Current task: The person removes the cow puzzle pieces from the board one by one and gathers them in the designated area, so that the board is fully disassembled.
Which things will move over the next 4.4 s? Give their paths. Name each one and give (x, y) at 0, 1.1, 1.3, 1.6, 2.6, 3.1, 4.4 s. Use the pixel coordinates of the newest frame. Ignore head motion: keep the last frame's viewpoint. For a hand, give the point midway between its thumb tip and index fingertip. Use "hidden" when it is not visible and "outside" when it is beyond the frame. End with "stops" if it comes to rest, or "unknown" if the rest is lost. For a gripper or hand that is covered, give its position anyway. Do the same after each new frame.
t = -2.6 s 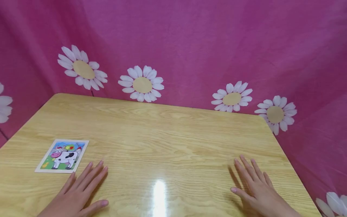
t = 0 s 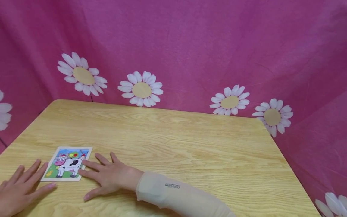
wooden cow puzzle board: (67, 164) (94, 168) (100, 167) (109, 167) (131, 167) (142, 167) (165, 169)
puzzle piece with cow's red hat: (63, 154) (89, 158) (95, 157) (103, 157) (126, 157) (136, 157) (158, 159)
puzzle piece with yellow and red trees: (73, 154) (98, 158) (105, 158) (113, 157) (136, 157) (146, 157) (167, 159)
puzzle piece with windmill: (83, 155) (108, 158) (115, 158) (123, 157) (145, 158) (154, 159) (176, 160)
puzzle piece with pink cow snout: (59, 162) (85, 166) (92, 165) (101, 165) (124, 164) (134, 164) (157, 167)
puzzle piece with white cow body: (68, 163) (95, 167) (102, 167) (110, 166) (133, 166) (143, 166) (166, 168)
left hand: (58, 168) (87, 175) (95, 175) (103, 176) (126, 178) (134, 178) (154, 182)
right hand: (86, 181) (115, 184) (121, 183) (129, 183) unknown

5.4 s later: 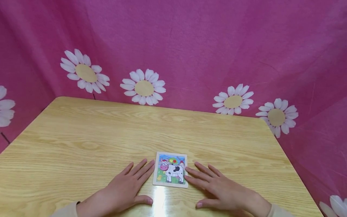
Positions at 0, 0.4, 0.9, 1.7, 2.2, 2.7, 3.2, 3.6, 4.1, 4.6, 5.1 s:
puzzle piece with cow's red hat: (164, 159) (164, 159) (164, 159) (164, 159) (164, 159) (164, 158) (164, 156) (180, 152) (196, 153) (202, 156) (202, 156)
left hand: (158, 179) (167, 183) (181, 184) (182, 184) unknown
right hand: (192, 187) (188, 172) (171, 153) (163, 153) (162, 152) (163, 153) (164, 155) (178, 149) (194, 149) (199, 151) (200, 151)

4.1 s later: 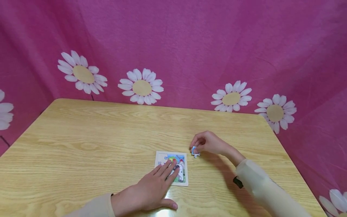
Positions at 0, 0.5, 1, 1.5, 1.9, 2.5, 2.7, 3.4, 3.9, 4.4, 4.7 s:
puzzle piece with yellow and red trees: (172, 158) (172, 158) (172, 158) (172, 158) (172, 158) (171, 159) (171, 159) (172, 158) (175, 157) (192, 157) (204, 156)
right hand: (193, 147) (198, 149) (199, 149) (187, 152) (172, 153) (168, 153) (168, 153) (172, 154) (177, 152) (191, 153) (203, 152)

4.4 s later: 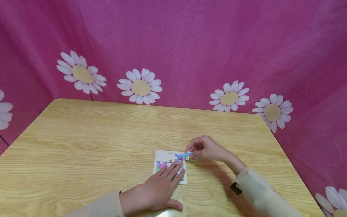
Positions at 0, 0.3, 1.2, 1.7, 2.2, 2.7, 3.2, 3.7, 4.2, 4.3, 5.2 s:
puzzle piece with yellow and red trees: (191, 156) (202, 155) (217, 154) stops
puzzle piece with windmill: (179, 157) (179, 157) (179, 157) (179, 157) (179, 157) (179, 159) (179, 159) (179, 159) (179, 157) (179, 158) (207, 158)
right hand: (190, 152) (201, 151) (215, 150) (206, 150) (182, 153) (177, 155) (178, 156) (178, 156) (179, 153) (179, 153) (206, 151)

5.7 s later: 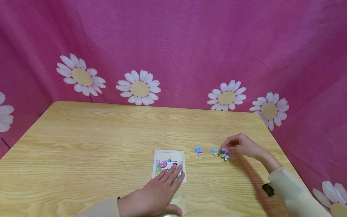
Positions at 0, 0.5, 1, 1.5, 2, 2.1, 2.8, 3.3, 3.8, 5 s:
puzzle piece with windmill: (225, 155) (234, 154) stops
puzzle piece with pink cow snout: (161, 165) (161, 165) (161, 165) (161, 165) (161, 165) (161, 165) (162, 164) (162, 164) (162, 164) (197, 161)
right hand: (224, 148) (230, 148) (231, 148) (219, 150) (190, 153) (184, 154) (166, 156) (165, 156) (165, 159) (198, 156)

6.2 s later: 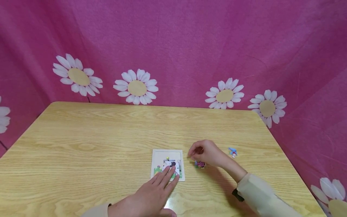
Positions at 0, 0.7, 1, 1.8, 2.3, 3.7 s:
puzzle piece with white cow body: (168, 163) (168, 164) (168, 164) (169, 163) (168, 163) (215, 161)
right hand: (191, 154) (168, 154) (167, 154) (169, 154) (170, 157) (213, 155)

